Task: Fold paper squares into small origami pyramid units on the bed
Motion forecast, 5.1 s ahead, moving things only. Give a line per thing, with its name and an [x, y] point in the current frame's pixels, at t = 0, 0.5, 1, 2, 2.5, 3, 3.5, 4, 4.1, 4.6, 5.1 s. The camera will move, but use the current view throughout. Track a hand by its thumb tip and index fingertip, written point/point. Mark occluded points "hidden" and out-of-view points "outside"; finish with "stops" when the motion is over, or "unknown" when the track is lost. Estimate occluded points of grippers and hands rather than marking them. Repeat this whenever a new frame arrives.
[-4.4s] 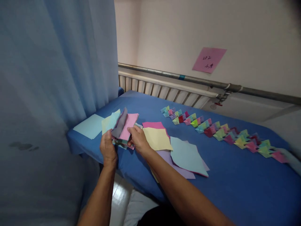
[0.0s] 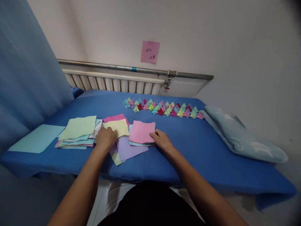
pink-topped bunch of paper squares: [142, 132] [141, 131] [151, 131] [135, 121] [121, 142] [121, 142] [121, 142] [121, 142] hidden hidden hidden
pale yellow paper square: hidden [121, 128] [114, 134] [116, 146] [112, 152] [112, 152] [112, 152] [112, 152] [112, 152] hidden hidden
lavender-topped bunch of paper squares: [129, 149] [129, 149] [129, 149] [129, 149] [129, 149] [145, 144] [146, 144] [137, 132] [125, 130] [121, 142] [121, 143]
right hand: [150, 132]/[152, 134] [144, 135]/[149, 127] [155, 133]/[159, 124] [147, 126]/[150, 113] [151, 137]/[151, 131] [150, 140]/[151, 130] [151, 143]/[152, 131] [153, 130]/[158, 116] [143, 129]/[146, 115] [129, 136]/[131, 128] [134, 140]/[133, 130]

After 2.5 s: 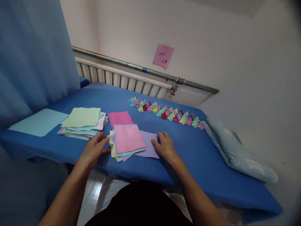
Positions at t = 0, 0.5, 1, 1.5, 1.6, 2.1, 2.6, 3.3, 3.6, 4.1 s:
lavender-topped bunch of paper squares: [149, 145] [150, 145] [150, 145] [150, 132] [135, 128] [123, 138] [124, 139] [124, 141] [122, 142] [125, 144]
left hand: [110, 136]/[107, 132] [113, 138]/[111, 135] [115, 139]/[110, 134] [112, 140]/[108, 133] [108, 138]/[107, 135] [109, 134]/[110, 134] [116, 137]/[114, 133] [106, 141]/[104, 138] [109, 139]/[105, 135] [109, 152]/[106, 154]
right hand: [153, 139]/[154, 132] [152, 141]/[154, 132] [153, 144]/[155, 133] [162, 132]/[168, 119] [150, 129]/[154, 116] [132, 134]/[134, 126] [136, 138]/[136, 129] [134, 138]/[135, 129] [133, 141]/[134, 131] [138, 136]/[139, 129]

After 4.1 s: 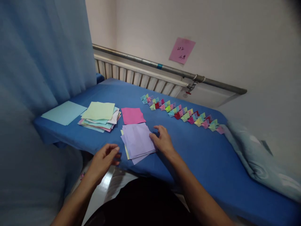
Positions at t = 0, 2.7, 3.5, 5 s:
lavender-topped bunch of paper squares: [138, 141] hidden [123, 140] [126, 137]
right hand: [150, 134]/[151, 127] [154, 140]/[148, 134] [149, 150]/[146, 144] [121, 154]/[121, 145]

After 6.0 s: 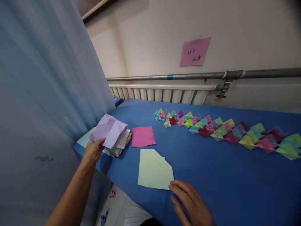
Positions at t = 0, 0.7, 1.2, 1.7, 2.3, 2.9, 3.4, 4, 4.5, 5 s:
lavender-topped bunch of paper squares: [109, 131] [121, 136] stops
pale green paper square: [155, 169] [155, 169] [157, 173] [161, 178] [178, 204] [162, 163] [144, 137] stops
left hand: [107, 136]/[104, 133] [130, 148]/[126, 146] [162, 150]/[153, 152] [166, 159]/[158, 161] [182, 181]/[174, 185] [154, 150]/[150, 151] [121, 133]/[118, 129] [120, 138]/[117, 135] [118, 134]/[116, 136] [119, 135]/[116, 137]
right hand: [178, 197]/[169, 187] [186, 199]/[175, 188] [187, 200]/[176, 191] [191, 191]/[185, 180] [193, 183]/[189, 188] [199, 183]/[193, 177] [189, 187]/[184, 183] [187, 187]/[181, 185] stops

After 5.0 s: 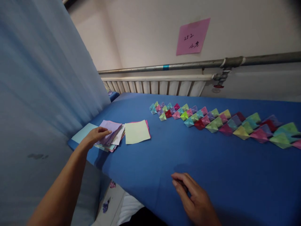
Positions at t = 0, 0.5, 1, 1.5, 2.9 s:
single lavender paper square: hidden hidden [106, 131] [148, 132] [189, 186]
left hand: [112, 131]/[109, 132] [114, 131]/[110, 132] [108, 128]/[107, 130] [138, 146]/[142, 140] [175, 182]/[169, 164]
right hand: [175, 178]/[170, 178] [175, 179]/[170, 178] [175, 179]/[169, 178] [201, 184]/[194, 174] [215, 204]/[215, 183]

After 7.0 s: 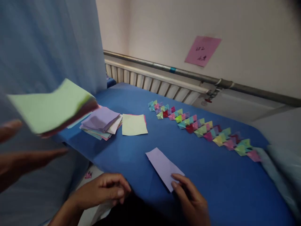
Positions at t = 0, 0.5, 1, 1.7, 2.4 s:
single lavender paper square: [164, 168] [173, 168] [185, 169] [195, 180] [175, 184]
left hand: [126, 191]/[130, 191] [151, 160]/[149, 148] [150, 160]/[152, 150] [176, 179]/[188, 182] [173, 200]/[180, 201]
right hand: [174, 182]/[173, 178] [190, 178]/[189, 176] [203, 186]/[202, 184] [212, 211]/[209, 201] [193, 215]/[187, 206]

